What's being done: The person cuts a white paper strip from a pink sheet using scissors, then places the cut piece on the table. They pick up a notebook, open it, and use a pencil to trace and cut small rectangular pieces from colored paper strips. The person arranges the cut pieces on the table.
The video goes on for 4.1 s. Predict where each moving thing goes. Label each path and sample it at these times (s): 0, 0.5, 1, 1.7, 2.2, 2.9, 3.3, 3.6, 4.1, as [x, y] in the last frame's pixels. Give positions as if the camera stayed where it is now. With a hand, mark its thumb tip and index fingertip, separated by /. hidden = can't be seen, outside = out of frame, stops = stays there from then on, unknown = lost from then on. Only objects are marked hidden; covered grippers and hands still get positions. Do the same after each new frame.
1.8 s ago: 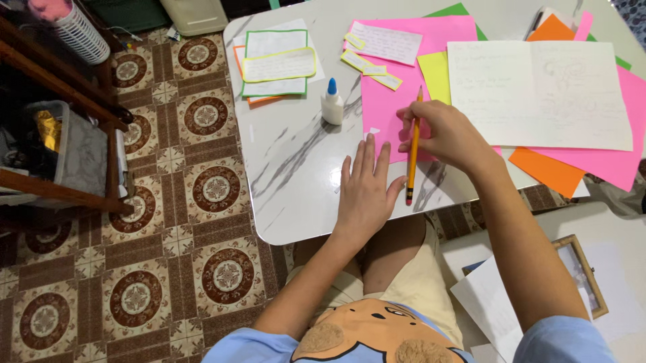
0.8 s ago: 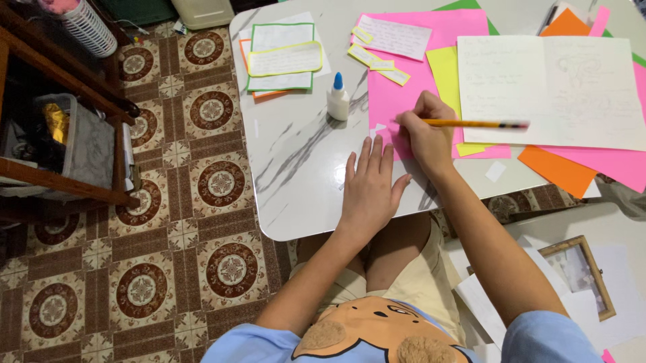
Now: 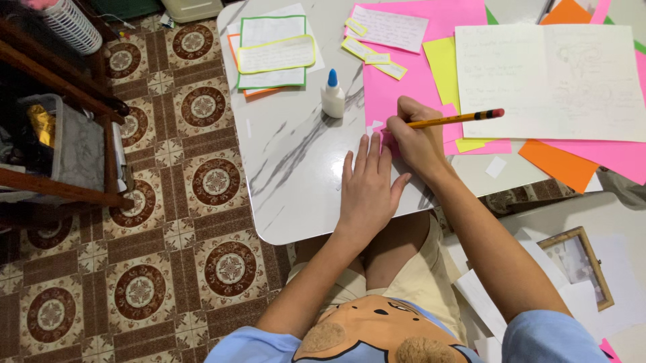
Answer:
yellow pencil: [450, 120] [452, 120] [452, 116] [442, 151] [411, 149] [480, 117] [475, 69] outside [419, 3]
narrower pink-backed note card: [418, 127] [418, 127] [418, 127] [414, 132] [393, 129] [395, 76] [427, 41] outside outside
left hand: [408, 177]/[385, 147] [408, 178]/[384, 144] [409, 177]/[385, 144] [396, 163]/[379, 135] [392, 161]/[378, 121] [395, 122]/[385, 112] [427, 148]/[409, 118] [404, 139]/[392, 135] [407, 126]/[398, 128]
right hand: [395, 119]/[406, 129] [400, 116]/[408, 127] [400, 117]/[410, 126] [407, 149]/[408, 126] [408, 150]/[404, 119] [458, 70]/[486, 73] [459, 48]/[481, 41] outside outside

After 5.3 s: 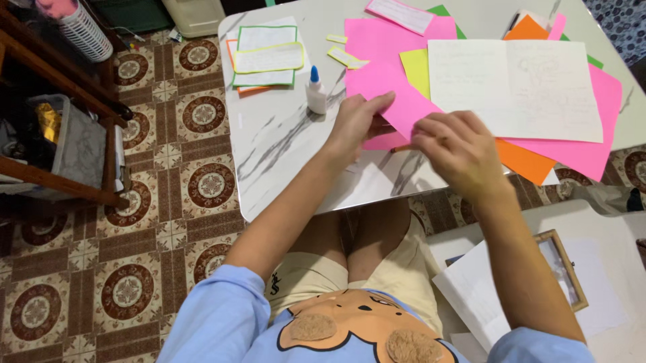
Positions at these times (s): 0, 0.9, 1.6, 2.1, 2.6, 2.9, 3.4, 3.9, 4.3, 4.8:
yellow pencil: [406, 147] [444, 128] [389, 38] [371, 74] [363, 78] [386, 73] [419, 115] [415, 132] [448, 128] [471, 140]
wider pink-backed note card: [398, 99] [401, 109] [405, 13] [415, 12] stops
medium yellow-backed paper label: [373, 77] [373, 77] [373, 77] [378, 71] [378, 71] [393, 53] [427, 132] [405, 116] [402, 116] [401, 125]
left hand: [392, 91]/[395, 101] [396, 113]/[398, 97] [377, 119]/[379, 112] [377, 119]/[380, 115] [375, 123]/[377, 120] [365, 122]/[365, 114] [408, 137]/[420, 114] [397, 122]/[399, 124] [391, 121]/[389, 126] [387, 137]/[374, 134]
right hand: [417, 140]/[420, 141] [429, 110]/[453, 102] outside [369, 74]/[383, 47] [373, 73]/[379, 51] [398, 67]/[413, 49] [432, 122]/[443, 111] [417, 120]/[436, 114] [443, 96]/[454, 109] [419, 113]/[427, 116]

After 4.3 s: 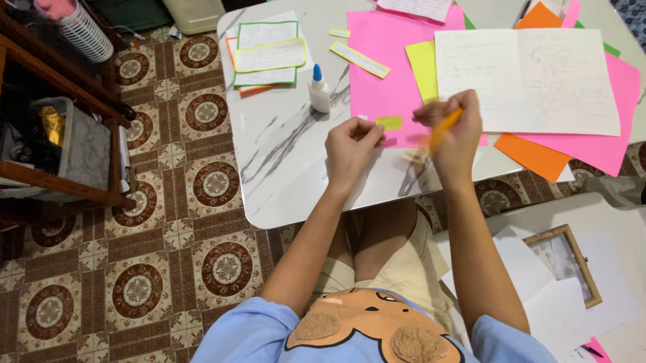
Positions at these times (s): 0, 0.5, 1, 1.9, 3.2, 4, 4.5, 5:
yellow pencil: [441, 131] [466, 144] [446, 120] [441, 118] [418, 155] [418, 20] [379, 72] [372, 84]
medium yellow-backed paper label: [389, 123] [389, 132] [387, 132] [384, 127] [391, 138] [407, 6] [414, 5] [414, 5]
left hand: [381, 124]/[381, 129] [378, 140]/[366, 137] [366, 154]/[382, 136] [365, 152]/[381, 134] [383, 140]/[383, 127] [370, 130]/[361, 125] stops
right hand: [435, 98]/[447, 110] [410, 115]/[419, 118] [395, 102]/[407, 126] [391, 107]/[405, 126] [394, 143]/[404, 133] outside [365, 71]/[379, 54] [373, 76]/[386, 59]

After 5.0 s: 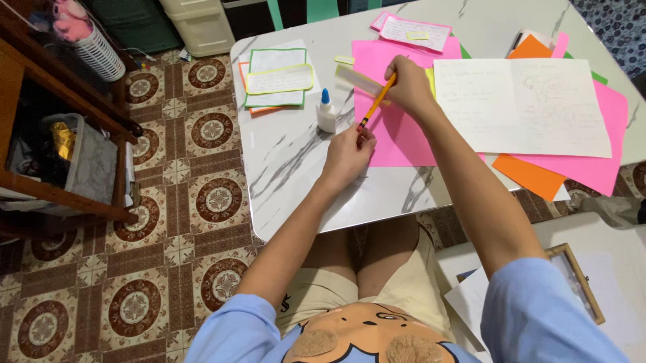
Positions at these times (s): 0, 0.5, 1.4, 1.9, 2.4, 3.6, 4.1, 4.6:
yellow pencil: [378, 100] [436, 156] [433, 155] [426, 130] [433, 118] [436, 123] [438, 145] [436, 139]
long yellow-backed paper strip: [362, 83] [419, 139] [401, 130] [395, 131] [383, 127] [383, 127] [397, 131] [405, 133]
left hand: [374, 140]/[370, 137] [405, 130]/[411, 114] [373, 125]/[362, 104] [376, 168]/[375, 143] [379, 165]/[377, 137] [379, 163]/[377, 134] [371, 155]/[372, 141] [387, 145]/[384, 127]
right hand: [380, 93]/[392, 77] [427, 122]/[446, 127] [430, 131]/[447, 127] [417, 113]/[436, 111] [386, 110]/[395, 114] [387, 111]/[396, 119] [414, 140]/[429, 124] [413, 138]/[424, 119]

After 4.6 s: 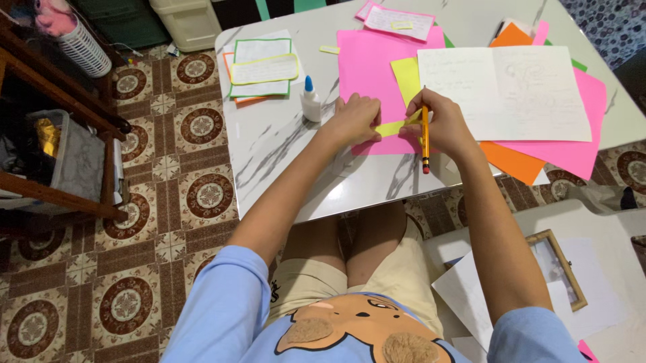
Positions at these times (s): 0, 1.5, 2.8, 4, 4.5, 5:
yellow pencil: [425, 133] [403, 43] [385, 81] [474, 158] [445, 146] [455, 132]
long yellow-backed paper strip: [395, 127] [397, 16] stops
tiny yellow-backed paper label: [329, 49] [329, 49] [407, 57] [380, 135] [385, 137] [391, 136]
left hand: [377, 140]/[374, 122] [375, 118]/[371, 93] [368, 116]/[368, 118] [377, 132]/[372, 127] [372, 129]/[364, 124] [386, 143]/[370, 123]
right hand: [402, 132]/[413, 113] [397, 19]/[411, 14] [406, 73]/[425, 61] [451, 119]/[430, 127] [399, 124]/[408, 132] [404, 126]/[412, 137]

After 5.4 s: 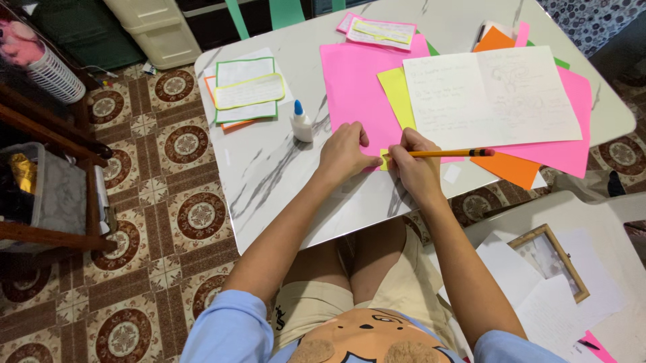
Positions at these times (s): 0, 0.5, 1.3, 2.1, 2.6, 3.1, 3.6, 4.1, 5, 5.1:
yellow pencil: [441, 153] [443, 152] [404, 135] [412, 135] stops
tiny yellow-backed paper label: [385, 159] [384, 159] [378, 172] [379, 159] [376, 165] [373, 171] [366, 165] [377, 152] [396, 33] [397, 32]
left hand: [379, 164]/[361, 145] [379, 162]/[361, 143] [378, 179]/[370, 172] [367, 172]/[369, 169] [375, 174]/[374, 168] [371, 186]/[376, 164] [365, 178]/[371, 162] [383, 153]/[376, 148] [366, 138]/[368, 123] [366, 138]/[367, 125]
right hand: [393, 145]/[402, 158] [396, 145]/[404, 156] [404, 146]/[416, 138] [389, 159]/[385, 153] [393, 158]/[387, 151] [393, 157]/[388, 150] [395, 159]/[391, 152] [380, 133]/[373, 132] [395, 38]/[399, 27] [395, 33]/[397, 25]

